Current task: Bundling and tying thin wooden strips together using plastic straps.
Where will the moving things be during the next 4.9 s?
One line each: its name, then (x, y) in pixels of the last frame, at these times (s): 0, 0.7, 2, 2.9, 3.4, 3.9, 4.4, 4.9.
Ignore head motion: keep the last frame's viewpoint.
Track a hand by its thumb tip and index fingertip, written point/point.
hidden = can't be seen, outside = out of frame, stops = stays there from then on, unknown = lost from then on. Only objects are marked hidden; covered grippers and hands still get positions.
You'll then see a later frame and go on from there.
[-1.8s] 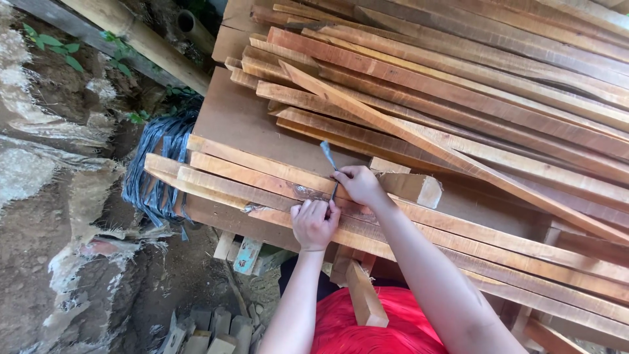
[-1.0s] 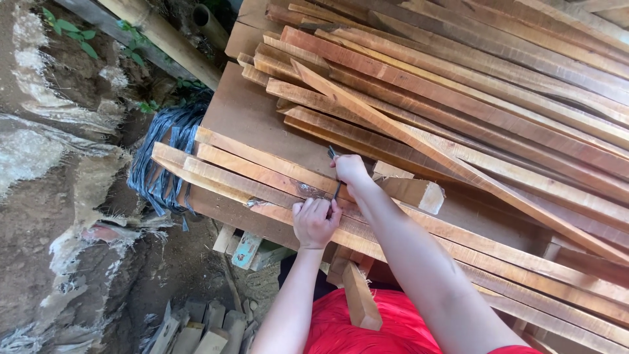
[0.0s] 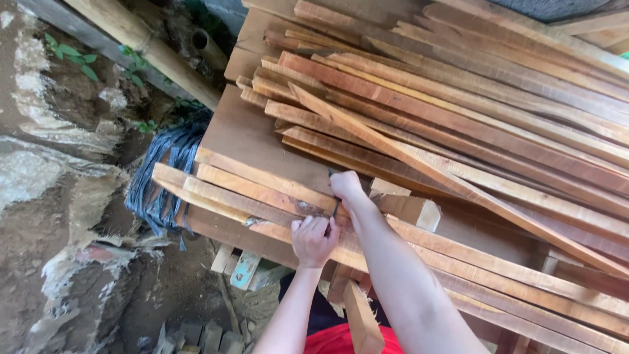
dark plastic strap: (335, 209) (336, 221) (340, 198) (340, 200) (342, 202) (338, 208) (334, 208) (332, 209)
left hand: (333, 218)/(327, 232) (325, 266)/(327, 279) (346, 145)/(343, 161) (339, 194)/(335, 194) (342, 193)/(337, 194) (341, 194)/(336, 193) (340, 183)/(331, 194) (333, 171)/(328, 177)
right hand: (331, 180)/(330, 184) (338, 169)/(336, 175) (337, 194)/(334, 202) (345, 184)/(340, 189) (347, 199)/(344, 189) (337, 203)/(340, 200) (341, 198)/(348, 203) (338, 222)/(344, 224)

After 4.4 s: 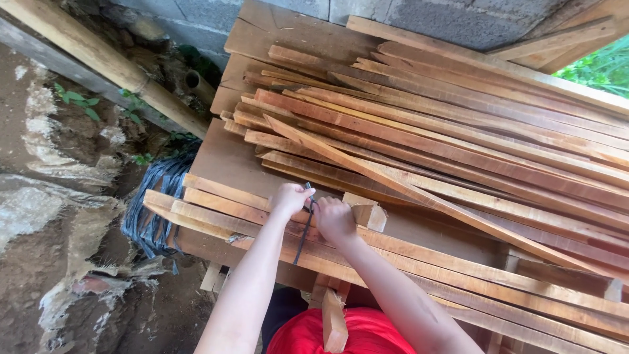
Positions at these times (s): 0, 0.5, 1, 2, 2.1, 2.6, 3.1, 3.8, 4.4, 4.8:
dark plastic strap: (310, 214) (309, 215) (309, 214) (315, 211) (314, 211) (322, 217) (318, 209) (312, 217) (313, 211) (313, 211)
left hand: (315, 191)/(308, 202) (309, 181)/(304, 186) (309, 176)/(310, 183) (319, 173)/(319, 180) (317, 175)/(317, 180) (322, 206)/(316, 203) (320, 206)/(315, 210) (274, 227)/(241, 232) (267, 238)/(283, 232) (272, 231)/(281, 229)
right hand: (314, 204)/(321, 209) (313, 227)/(320, 229) (312, 211)/(318, 221) (314, 197)/(318, 193) (314, 195)/(317, 194) (323, 186)/(318, 194) (318, 188)/(314, 194) (306, 197)/(325, 199) (286, 207)/(310, 221) (291, 208)/(315, 214)

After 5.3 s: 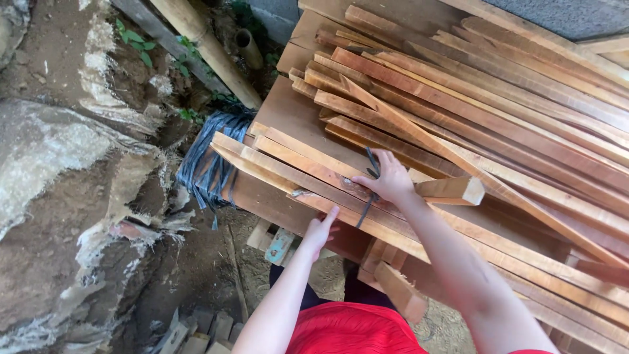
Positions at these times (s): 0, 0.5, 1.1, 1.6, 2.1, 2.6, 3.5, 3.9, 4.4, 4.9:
dark plastic strap: hidden hidden hidden (271, 200) (391, 216) (455, 247) (496, 268) (528, 323) (527, 311) (533, 312)
bundle of thin wooden strips: (484, 258) (484, 258) (484, 258) (484, 258) (484, 258) (484, 258) (484, 258) (484, 258) (485, 272) (496, 270)
left hand: (336, 210)/(336, 214) (232, 173)/(233, 171) (237, 177)/(238, 166) (238, 181)/(236, 167) (283, 208)/(281, 202) (375, 222)/(355, 187) (372, 218)/(349, 181) (497, 269)/(481, 238) (535, 270)/(505, 257) (500, 316)/(529, 258)
right hand: (353, 178)/(375, 148) (242, 186)/(249, 178) (259, 171)/(268, 175) (271, 211)/(273, 210) (388, 222)/(394, 219) (455, 251)/(464, 235) (499, 269)/(496, 256) (527, 325)/(501, 325) (520, 305)/(495, 309) (528, 302)/(503, 302)

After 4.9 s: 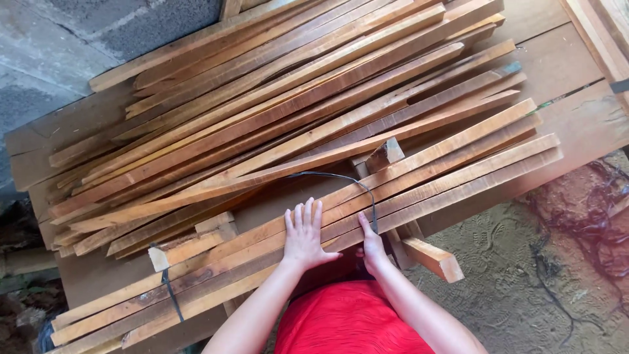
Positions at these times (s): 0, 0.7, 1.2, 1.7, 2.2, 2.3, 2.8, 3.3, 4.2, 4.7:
dark plastic strap: (374, 216) (374, 213) (374, 208) (380, 203) (382, 215) (384, 210) (381, 210) (386, 204) (354, 209) (385, 268)
bundle of thin wooden strips: (314, 226) (314, 226) (314, 226) (321, 218) (325, 221) (330, 222) (324, 223) (312, 223) stops
left hand: (341, 258)/(316, 200) (337, 255)/(320, 203) (332, 258)/(325, 211) (363, 183)/(348, 190) (369, 182)/(358, 192) (370, 182)/(355, 192) (368, 178)/(363, 186) (350, 250)/(341, 194) (350, 249)/(346, 196) (352, 247)/(347, 192)
right hand: (361, 216)/(357, 229) (363, 213)/(354, 221) (362, 210)/(354, 221) (376, 207)/(360, 218) (378, 211)/(373, 215) (378, 210)/(369, 218) (377, 210)/(367, 215) (382, 207)/(372, 211) (356, 197)/(353, 198) (416, 299)/(410, 297)

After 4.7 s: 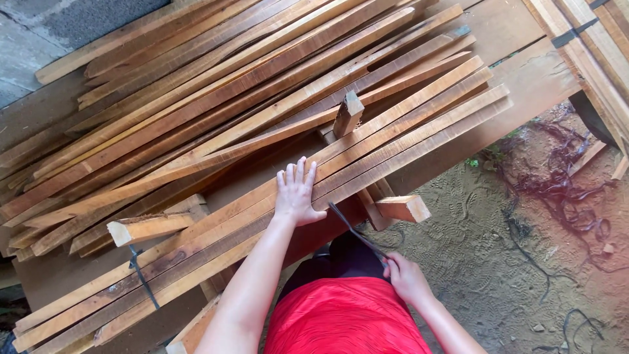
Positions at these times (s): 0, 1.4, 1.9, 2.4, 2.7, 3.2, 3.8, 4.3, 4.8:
dark plastic strap: (359, 236) (289, 172) (287, 164) (298, 142) (316, 184) (328, 185) (346, 198) (346, 157) (336, 161)
left hand: (322, 216)/(311, 162) (323, 216)/(306, 161) (299, 171)/(290, 177) (305, 145)/(301, 154) (304, 146)/(299, 155) (294, 142)/(296, 148) (276, 119)/(282, 121) (286, 126)/(293, 132) (312, 139)/(317, 138)
right hand: (391, 261)/(385, 261) (329, 222)/(328, 211) (325, 220)/(328, 214) (323, 211)/(326, 210) (319, 162)/(305, 174) (328, 172)/(315, 163) (339, 186)/(334, 183) (338, 158)/(334, 161) (332, 158)/(328, 166)

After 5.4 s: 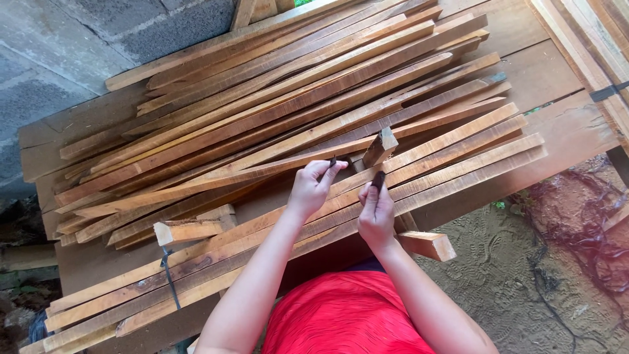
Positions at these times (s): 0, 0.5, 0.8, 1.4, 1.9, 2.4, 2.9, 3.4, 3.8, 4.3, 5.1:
dark plastic strap: (375, 189) (353, 203) (340, 195) (340, 185) (318, 170) (322, 174) (324, 172) (322, 175) (321, 177) (321, 177) (324, 184)
left hand: (339, 168)/(343, 164) (343, 180)/(349, 185) (338, 183)/(344, 193) (330, 161)/(334, 166) (342, 176)/(341, 178) (328, 171)/(328, 178) (325, 176)/(327, 177) (320, 178)/(324, 178) (321, 174)/(326, 176) (318, 167)/(325, 174) (325, 176)/(329, 184)
right hand: (371, 187)/(364, 199) (358, 135)/(351, 154) (322, 112)/(318, 125) (342, 205)/(336, 204) (322, 189)/(325, 188) (325, 178)/(324, 181) (328, 165)/(327, 171) (327, 181)/(324, 162) (325, 183)/(320, 181) (326, 178)/(320, 174) (325, 193)/(325, 187)

